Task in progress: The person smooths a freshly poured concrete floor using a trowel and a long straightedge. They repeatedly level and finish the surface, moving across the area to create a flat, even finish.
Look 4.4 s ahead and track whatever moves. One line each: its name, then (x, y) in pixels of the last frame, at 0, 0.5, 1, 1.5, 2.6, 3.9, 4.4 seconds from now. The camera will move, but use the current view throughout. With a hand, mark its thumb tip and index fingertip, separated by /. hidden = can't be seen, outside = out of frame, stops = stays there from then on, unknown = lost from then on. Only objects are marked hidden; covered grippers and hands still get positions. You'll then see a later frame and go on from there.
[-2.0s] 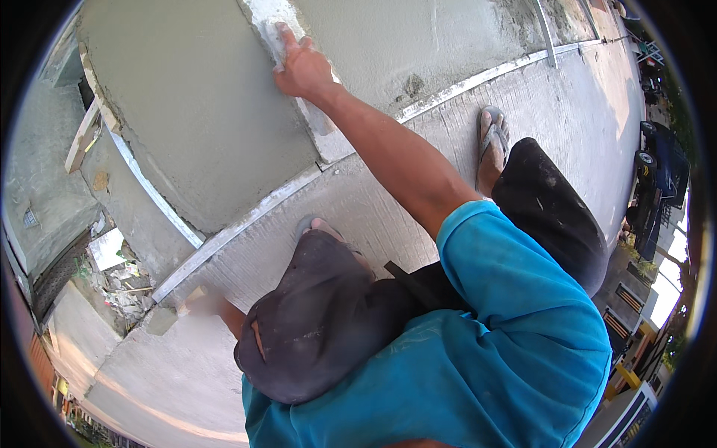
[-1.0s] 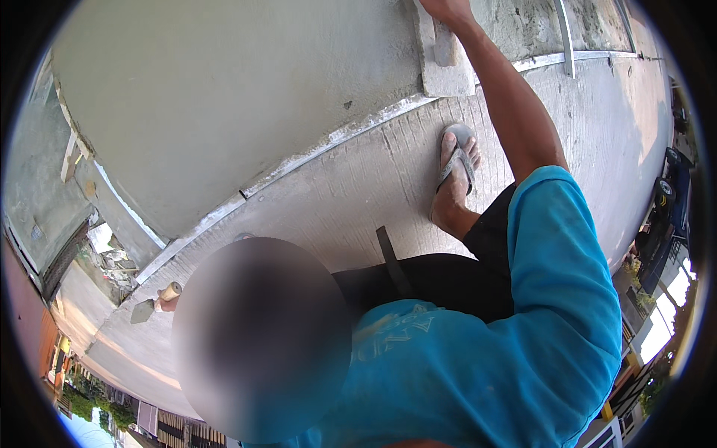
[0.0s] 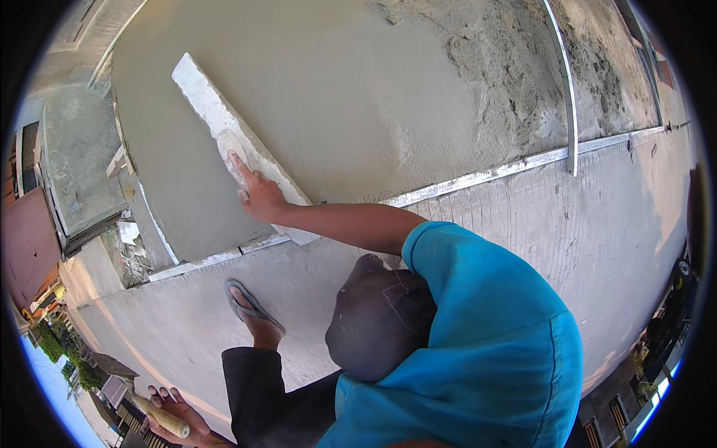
long white concrete float: (237, 151) (294, 113) (414, 71) (490, 73) outside (211, 80) (243, 26)
wooden-handled trowel: (137, 398) (132, 392) (117, 376) (120, 374) (141, 389) (131, 377) (132, 377)
left hand: (149, 415)/(139, 387) (141, 409)/(136, 385) (127, 392)/(122, 365) (130, 390)/(124, 363) (146, 411)/(148, 386) (143, 399)/(133, 381) (145, 389)/(137, 376)
right hand: (242, 197)/(236, 152) (296, 161)/(297, 114) (410, 112)/(423, 68) (484, 101)/(499, 67) outside (220, 98)/(222, 74) (251, 42)/(254, 17)

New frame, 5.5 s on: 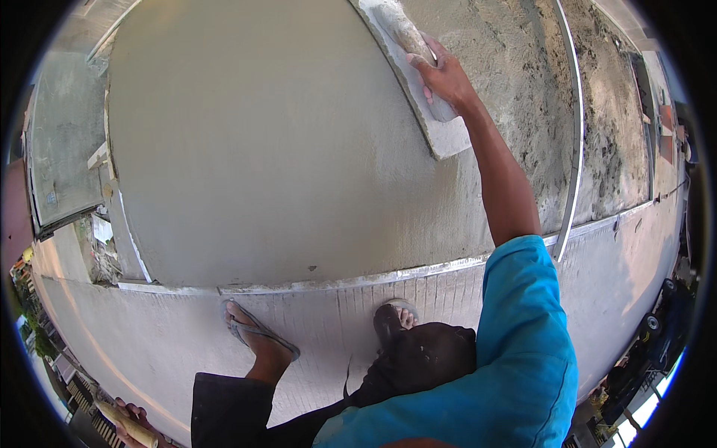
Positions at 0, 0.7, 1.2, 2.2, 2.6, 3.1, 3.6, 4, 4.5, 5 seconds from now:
long white concrete float: (406, 39) (278, 225) (281, 238) (441, 136) (432, 157) (361, 170) (501, 156) (438, 138) (324, 192) (318, 182)
wooden-handled trowel: (99, 403) (109, 421) (111, 424) (85, 401) (74, 390) (70, 379) (65, 369) (272, 199) (281, 196) (272, 191)
left hand: (113, 417)/(105, 399) (130, 441)/(124, 418) (133, 445)/(123, 422) (107, 424)/(96, 394) (95, 415)/(81, 382) (92, 411)/(81, 371) (90, 398)/(83, 362) (319, 264)/(298, 200) (318, 242)/(317, 218) (304, 229)/(318, 218)
right hand: (408, 59)/(423, 38) (311, 257)/(296, 222) (317, 269)/(299, 236) (436, 180)/(459, 150) (425, 205)/(450, 167) (353, 218)/(370, 176) (491, 186)/(512, 159) (431, 192)/(442, 151) (372, 254)/(340, 225) (341, 274)/(328, 234)

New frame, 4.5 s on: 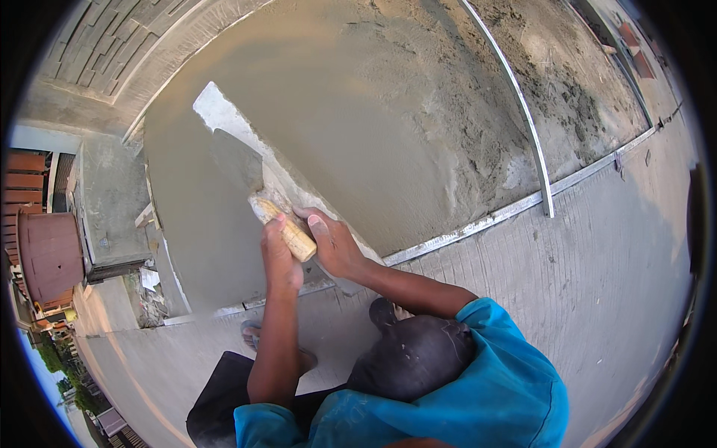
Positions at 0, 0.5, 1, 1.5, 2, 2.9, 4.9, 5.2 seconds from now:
long white concrete float: (278, 185) (276, 182) (175, 232) (168, 227) (176, 229) (290, 75) hidden (254, 154)
wooden-handled trowel: (255, 193) (253, 192) (146, 237) (141, 244) (151, 243) (278, 96) (472, 134) (473, 102)
long metal straightedge bar: (518, 90) (518, 90) (518, 90) (507, 58) (542, 56) (533, 40) stops
left hand: (278, 215)/(286, 210) (274, 214)/(288, 211) (138, 239)/(153, 244) (147, 249)/(161, 241) (159, 249)/(167, 246) (318, 132)/(325, 130) unknown
right hand: (312, 218)/(300, 211) (294, 234)/(289, 214) (460, 186)/(467, 177) (545, 182)/(552, 178) (574, 150)/(582, 148) (291, 154)/(327, 130) (487, 126)/(483, 116) (491, 103)/(488, 92)

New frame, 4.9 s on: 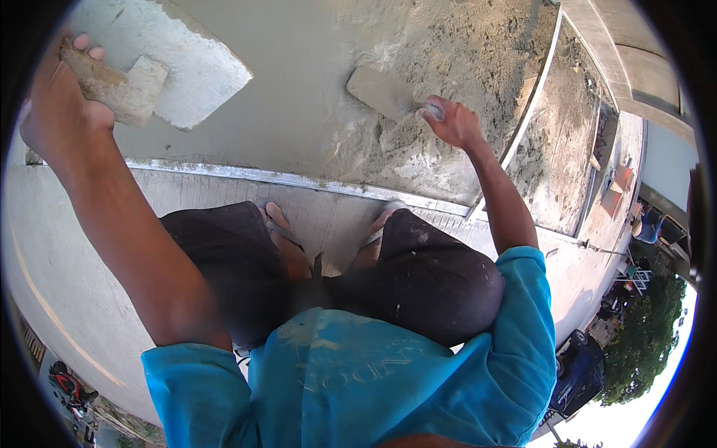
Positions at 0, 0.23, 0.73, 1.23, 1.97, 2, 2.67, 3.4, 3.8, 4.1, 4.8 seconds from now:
long white concrete float: hidden (142, 12) (117, 27) (120, 32) (40, 139) (36, 143) (59, 220) outside outside outside outside
wooden-handled trowel: (403, 104) (428, 79) (462, 31) outside outside outside outside outside outside outside outside
right hand: (424, 109)/(428, 98) (445, 93)/(451, 83) (464, 46)/(477, 37) (470, 1)/outside (486, 2)/outside (482, 2)/outside outside outside outside outside outside

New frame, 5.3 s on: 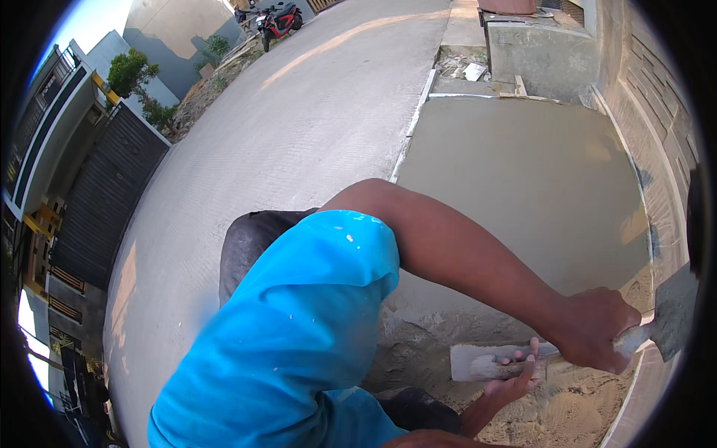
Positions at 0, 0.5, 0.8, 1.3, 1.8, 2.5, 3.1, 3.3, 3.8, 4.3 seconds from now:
long white concrete float: (549, 351) (544, 363) (541, 370) (579, 323) (582, 316) (580, 318) (594, 273) (594, 266) (631, 339) (610, 305)
wooden-handled trowel: (652, 330) (667, 322) (676, 316) (381, 133) (378, 138) (370, 137) (378, 130) (372, 130) (346, 126) (352, 129)
left hand: (610, 363)/(602, 341) (623, 378)/(618, 354) (658, 279)/(638, 273) (378, 132)/(373, 149) (372, 137)/(368, 151) (366, 144)/(364, 154) (368, 138)/(365, 149) (377, 149)/(374, 161) (387, 207)/(391, 217) (391, 212)/(393, 219)
right hand: (534, 358)/(533, 350) (533, 363)/(530, 357) (528, 365)/(524, 363) (570, 307)/(566, 319) (578, 295)/(573, 321) (588, 309)/(575, 312) (599, 258)/(588, 265) (597, 260)/(584, 269) (623, 343)/(636, 351) (594, 334)/(617, 325)

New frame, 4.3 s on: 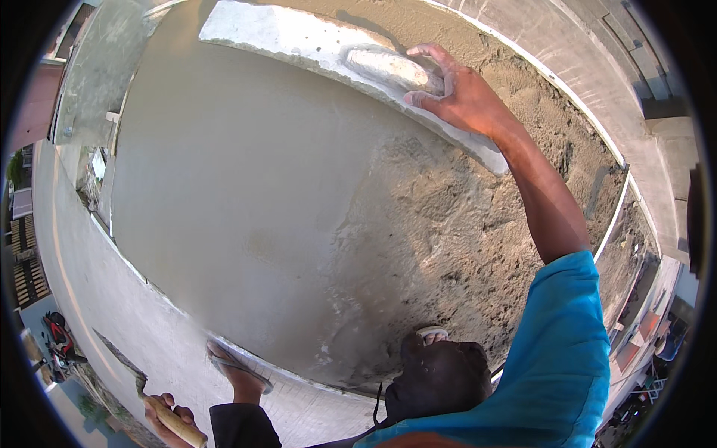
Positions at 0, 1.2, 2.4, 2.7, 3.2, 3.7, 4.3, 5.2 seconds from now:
long white concrete float: (370, 67) (287, 74) (341, 98) (338, 94) (441, 147) (445, 121) (432, 24) (322, 183)
wooden-handled trowel: (141, 390) (150, 394) (150, 393) (147, 393) (151, 394) (150, 403) outside outside
left hand: (213, 351)/(222, 340) (206, 369)/(210, 364) (153, 409)/(150, 383) (152, 407)/(153, 390) (154, 407)/(170, 405) (155, 419)/(168, 412) outside outside
right hand: (403, 105)/(407, 56) (253, 82)/(291, 52) (308, 112)/(346, 76) (304, 102)/(340, 70) (410, 154)/(445, 130) (447, 145)/(464, 108) (438, 33)/(452, 12) (339, 204)/(345, 169)

